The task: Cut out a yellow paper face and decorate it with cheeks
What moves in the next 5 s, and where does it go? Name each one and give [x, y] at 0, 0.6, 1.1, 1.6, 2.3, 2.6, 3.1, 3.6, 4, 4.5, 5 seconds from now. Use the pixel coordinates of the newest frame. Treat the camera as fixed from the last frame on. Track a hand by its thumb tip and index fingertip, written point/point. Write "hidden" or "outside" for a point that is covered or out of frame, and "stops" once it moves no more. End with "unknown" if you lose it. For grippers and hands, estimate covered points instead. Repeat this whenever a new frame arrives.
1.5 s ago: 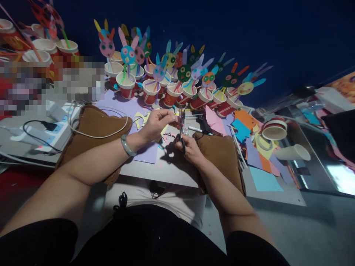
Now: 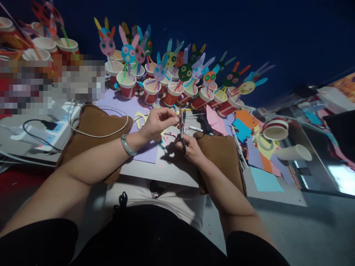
left hand: [184, 118]/[176, 121] [182, 118]/[176, 120] [180, 113]/[176, 119] [183, 119]/[176, 120] [183, 116]/[176, 119] [183, 119]/[176, 121] [179, 113]/[174, 118] [183, 118]/[176, 118] [182, 118]/[175, 119] [175, 106]/[175, 117] [182, 118]/[175, 119]

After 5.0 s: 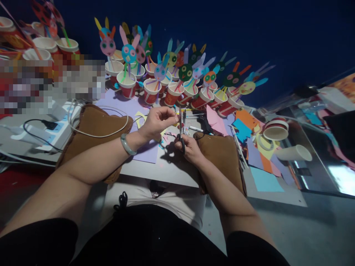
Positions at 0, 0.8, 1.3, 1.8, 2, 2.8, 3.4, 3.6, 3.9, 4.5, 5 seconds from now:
black-handled scissors: [181, 132] [191, 127] [223, 115] [217, 118] [217, 118] [216, 117] [214, 116] [214, 116] [213, 115] [278, 158] [195, 119]
tiny pink paper circle: [179, 117] [179, 113] [178, 132] [163, 161] [164, 162] [164, 162] [164, 162] [164, 162] [164, 162] hidden hidden
tiny pink paper circle: hidden hidden hidden hidden hidden hidden hidden hidden [173, 153] [180, 131] [178, 119]
left hand: [182, 118]/[175, 119] [177, 112]/[174, 116] [179, 133]/[175, 134] [160, 159]/[157, 157] [159, 157]/[156, 156] [160, 157]/[162, 156] [159, 162]/[162, 161] [159, 162]/[160, 161] [168, 160]/[170, 158] [183, 136]/[179, 130] [182, 124]/[176, 116]
right hand: [171, 142]/[177, 146] [187, 134]/[185, 144] [218, 122]/[202, 129] [209, 122]/[198, 131] [210, 122]/[197, 131] [207, 122]/[195, 130] [205, 122]/[194, 132] [204, 122]/[194, 131] [204, 123]/[194, 131] [323, 158]/[274, 152] [182, 123]/[186, 129]

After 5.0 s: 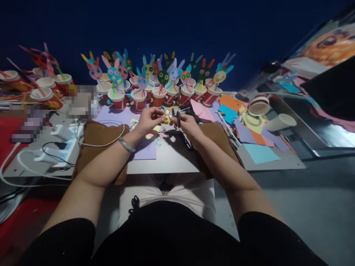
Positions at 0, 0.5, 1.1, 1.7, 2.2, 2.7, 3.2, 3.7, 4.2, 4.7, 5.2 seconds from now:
black-handled scissors: [179, 113] [174, 112] [184, 110] [172, 121] [169, 124] stops
tiny pink paper circle: [165, 116] [165, 120] [171, 121] [168, 115] [166, 114] [165, 113] stops
left hand: [169, 119]/[163, 114] [168, 121]/[164, 117] [173, 121]/[169, 122] [169, 113]/[165, 116] [166, 112]/[164, 115] [167, 111]/[164, 114] [167, 111]/[164, 114] [167, 111]/[164, 114] [167, 111]/[163, 114] [163, 108]/[162, 114] [165, 111]/[161, 114]
right hand: [169, 119]/[174, 123] [165, 122]/[171, 124] [170, 119]/[174, 123] [164, 132]/[168, 131] [165, 134]/[168, 136] [163, 134]/[169, 137] stops

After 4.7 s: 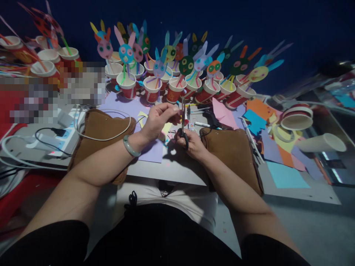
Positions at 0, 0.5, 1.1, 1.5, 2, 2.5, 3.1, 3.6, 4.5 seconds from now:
black-handled scissors: [183, 127] [182, 127] [182, 127] [182, 127] [182, 127] [181, 127] [181, 127] [181, 127] [220, 114]
left hand: [182, 106]/[178, 114] [184, 112]/[177, 114] [182, 111]/[176, 113] [178, 106]/[175, 113] [183, 111]/[175, 114] [180, 110]/[174, 113] [179, 110]/[175, 113] [177, 110]/[173, 112] [174, 104]/[172, 108]
right hand: [175, 139]/[180, 142] [173, 138]/[180, 142] [173, 139]/[180, 142] [173, 139]/[180, 142] [172, 139]/[180, 142] [173, 139]/[180, 143] [173, 139]/[179, 143] [172, 138]/[178, 143] [222, 114]/[204, 127]

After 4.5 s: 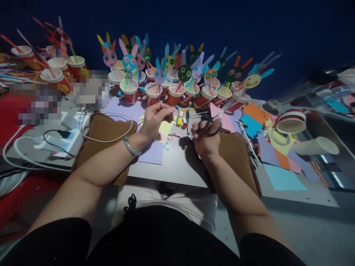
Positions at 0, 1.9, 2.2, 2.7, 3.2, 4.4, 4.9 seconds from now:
black-handled scissors: [216, 118] [222, 116] [186, 121] [188, 119] [187, 120] [190, 117] [191, 117]
yellow paper sheet with cutouts: [164, 129] [164, 129] [164, 129] [164, 129] [172, 128] [179, 123] [172, 124]
pink paper scrap: hidden hidden hidden [163, 137] [163, 137] [163, 137] [170, 140]
left hand: [174, 109]/[171, 113] [169, 162]/[166, 159] [174, 131]/[175, 124] [161, 124]/[160, 113] [162, 125]/[159, 109] [161, 114]/[167, 104] [165, 139]/[168, 135]
right hand: [218, 119]/[202, 130] [228, 110]/[210, 123] [180, 130]/[190, 135] [184, 129]/[193, 135] [184, 129]/[193, 134] [186, 126]/[195, 132] [187, 126]/[195, 132]

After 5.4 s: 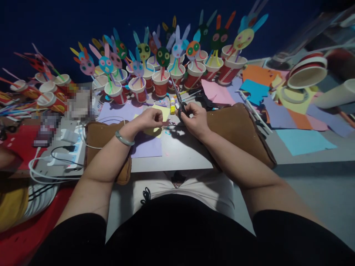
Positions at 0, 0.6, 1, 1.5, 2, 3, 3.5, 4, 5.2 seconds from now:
black-handled scissors: [179, 101] [182, 101] [177, 102] [177, 101] [194, 96] [184, 104] [184, 104] [197, 93] [191, 98]
pink paper scrap: [166, 124] [175, 115] [175, 116] [175, 118] [170, 108] [174, 114] [173, 112] [175, 103] [180, 102]
left hand: [164, 125]/[160, 123] [174, 120]/[176, 111] [177, 115]/[174, 110] [181, 120]/[175, 120] [171, 109]/[168, 114] [178, 114]/[172, 114] [176, 112]/[170, 111] [171, 114]/[178, 106] [173, 120]/[179, 105]
right hand: [177, 112]/[186, 116] [176, 108]/[180, 114] [177, 112]/[180, 115] [175, 114]/[180, 116] [182, 101]/[188, 111] [174, 110]/[183, 116] [174, 111]/[184, 116] [184, 102]/[181, 111] [178, 109]/[185, 112]

